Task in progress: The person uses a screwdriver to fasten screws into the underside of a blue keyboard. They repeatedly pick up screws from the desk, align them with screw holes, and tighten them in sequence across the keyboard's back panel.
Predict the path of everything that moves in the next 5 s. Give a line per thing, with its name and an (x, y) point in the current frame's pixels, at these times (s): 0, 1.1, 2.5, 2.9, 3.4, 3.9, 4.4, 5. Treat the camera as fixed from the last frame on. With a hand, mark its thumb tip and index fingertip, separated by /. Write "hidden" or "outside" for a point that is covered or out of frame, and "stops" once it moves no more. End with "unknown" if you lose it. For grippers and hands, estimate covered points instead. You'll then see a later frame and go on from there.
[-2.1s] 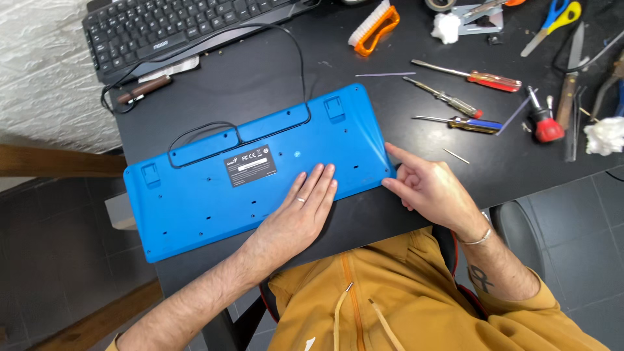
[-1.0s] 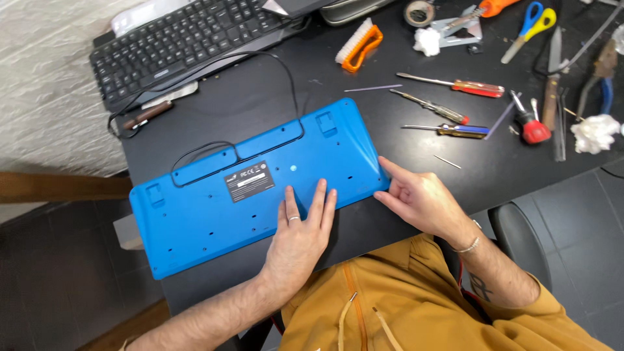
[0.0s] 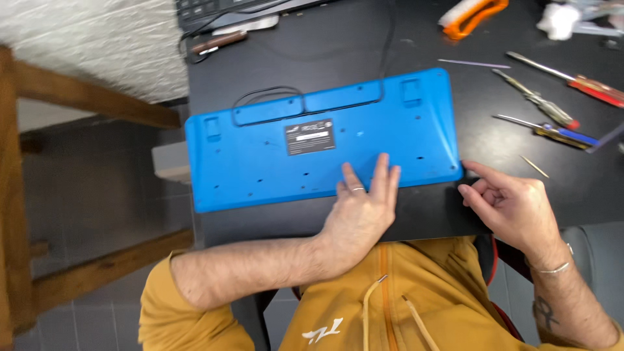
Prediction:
stubby red and black screwdriver: outside outside outside (617, 165) (613, 165) (608, 164) (612, 163) (615, 163)
roll of black tape: outside outside outside (528, 12) (518, 17) (465, 8) (418, 0) (418, 0)
left hand: (366, 192)/(401, 170) (425, 233)/(424, 211) (535, 14)/(538, 4) (505, 23)/(501, 21) (503, 37)/(499, 33) (398, 28)/(413, 10) (461, 38)/(511, 17) (471, 33)/(510, 11)
right hand: (466, 189)/(467, 160) (519, 188)/(520, 190) outside (613, 165)/(623, 149) (612, 162)/outside (607, 162)/outside (612, 162)/outside (613, 162)/outside

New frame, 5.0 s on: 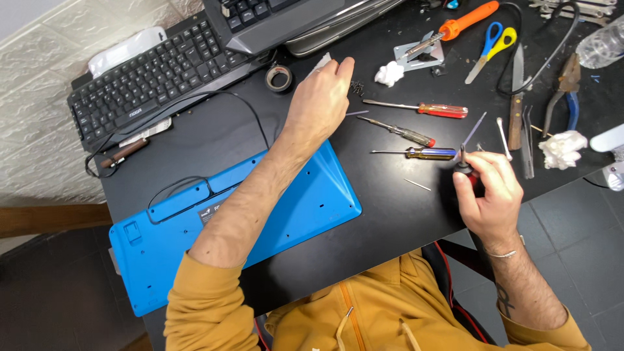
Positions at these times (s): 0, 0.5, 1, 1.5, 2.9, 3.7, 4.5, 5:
stubby red and black screwdriver: (465, 170) (443, 191) (322, 220) (324, 237) (342, 229) (344, 212) (311, 129) (308, 129)
small black screw: hidden hidden (283, 212) (286, 229) (301, 230) (300, 213) (298, 138) (301, 137)
left hand: (327, 95)/(344, 74) (268, 176)/(273, 173) (275, 221)/(269, 219) (288, 239)/(277, 232) (294, 244)/(287, 237) (288, 222)/(287, 218) (296, 247)/(309, 193) (296, 247)/(308, 193)
right hand: (460, 171)/(466, 158) (434, 182)/(445, 165) (322, 216)/(321, 209) (324, 235)/(327, 228) (329, 233)/(343, 213) (336, 220)/(344, 191) (316, 130)/(308, 124) (313, 132)/(305, 125)

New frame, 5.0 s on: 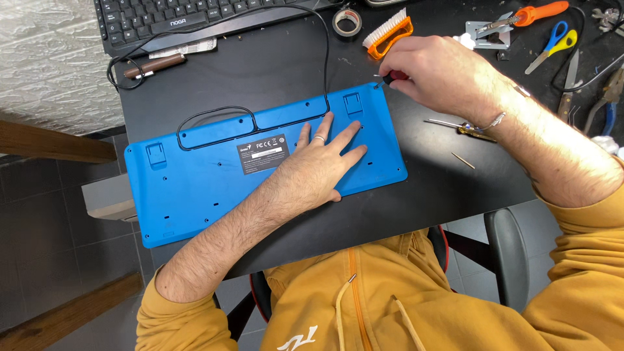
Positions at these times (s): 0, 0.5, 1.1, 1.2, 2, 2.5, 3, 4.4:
stubby red and black screwdriver: (392, 77) (380, 74) hidden hidden hidden hidden hidden (421, 23)
left hand: (336, 202)/(365, 148) (338, 189)/(370, 154) (350, 184)/(374, 160) (351, 185)/(374, 161) (350, 182)/(375, 160) (351, 182)/(375, 161) (346, 193)/(371, 166) (346, 182)/(375, 159)
right hand: (392, 83)/(385, 73) (392, 68)/(383, 56) (369, 86)/(401, 69) (387, 77)/(382, 57) (382, 76)/(389, 67) (388, 72)/(391, 77) (375, 83)/(392, 70) (408, 39)/(413, 17)

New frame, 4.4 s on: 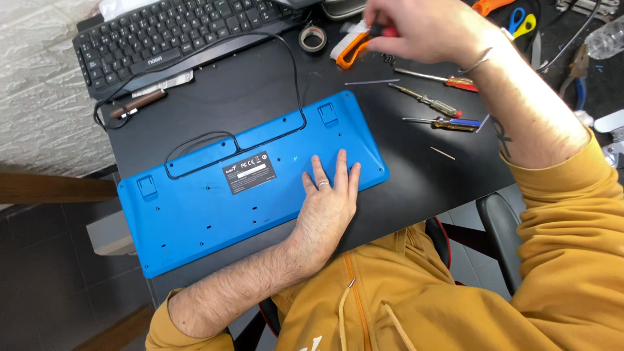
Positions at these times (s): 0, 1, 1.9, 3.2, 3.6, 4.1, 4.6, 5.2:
stubby red and black screwdriver: (378, 31) (399, 50) (418, 32) (395, 134) (395, 144) (397, 147) (404, 143) (400, 147)
small black screw: hidden hidden hidden (349, 124) (351, 127) (352, 132) (356, 136) (358, 141)
left hand: (332, 190)/(357, 164) (332, 195)/(357, 164) (331, 190)/(360, 159) (347, 128)/(335, 113) (350, 135)/(337, 112) (351, 139)/(342, 114) (352, 140)/(352, 121) (356, 144)/(356, 120)
right hand: (369, 47)/(370, 27) (387, 65)/(402, 60) (413, 44)/(408, 38) (377, 137)/(396, 120) (377, 146)/(394, 134) (380, 149)/(394, 137) (382, 146)/(399, 130) (385, 155)/(400, 136)

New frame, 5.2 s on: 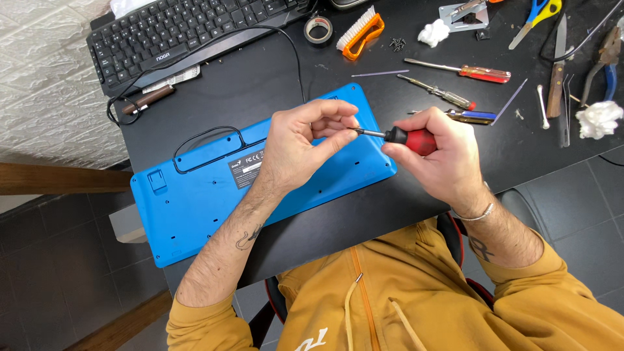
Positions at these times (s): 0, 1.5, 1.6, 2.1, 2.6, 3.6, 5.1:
stubby red and black screwdriver: (403, 137) (150, 256) (144, 260) (133, 265) (127, 269) hidden hidden
small black screw: (358, 131) (143, 269) (138, 273) (135, 281) (128, 286) hidden hidden
left hand: (354, 134)/(354, 109) (170, 270)/(124, 262) (165, 271)/(125, 261) (157, 273)/(121, 258) (153, 275)/(126, 260) (154, 274)/(150, 257) (163, 267)/(147, 251)
right hand: (387, 145)/(403, 126) (153, 251)/(143, 256) (147, 252)/(136, 260) (142, 257)/(133, 270) (143, 259)/(126, 274) (144, 248)/(149, 246) (133, 259)/(139, 255)

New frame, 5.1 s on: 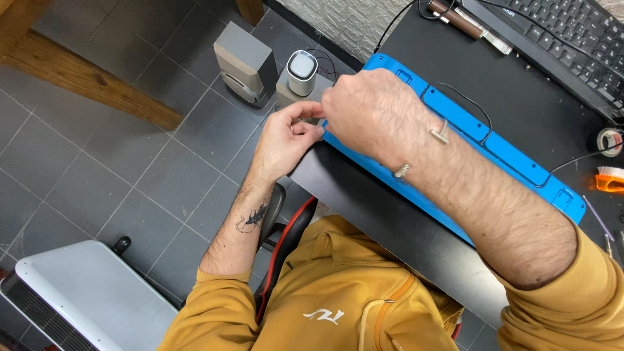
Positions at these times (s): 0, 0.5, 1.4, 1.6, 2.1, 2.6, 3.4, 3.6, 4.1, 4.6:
blue keyboard: (458, 158) (458, 158) (458, 158) (458, 158) (458, 158) (458, 158) (458, 178) (457, 181) (441, 178) (441, 178)
stubby red and black screwdriver: hidden hidden hidden hidden hidden hidden (491, 270) (520, 287) outside outside
left hand: (321, 132)/(325, 107) (321, 131)/(322, 105) (350, 142)/(341, 136) (350, 142)/(341, 139) (347, 141)/(350, 115) (350, 140)/(345, 129) (376, 150)/(338, 114) (380, 151)/(338, 119) (325, 132)/(290, 120) unknown
right hand: (338, 109)/(341, 109) (334, 106)/(343, 114) (350, 117)/(340, 112) (346, 121)/(342, 114) (335, 121)/(344, 107) (328, 120)/(340, 104) (470, 261)/(498, 266) (505, 269)/(525, 264) outside outside

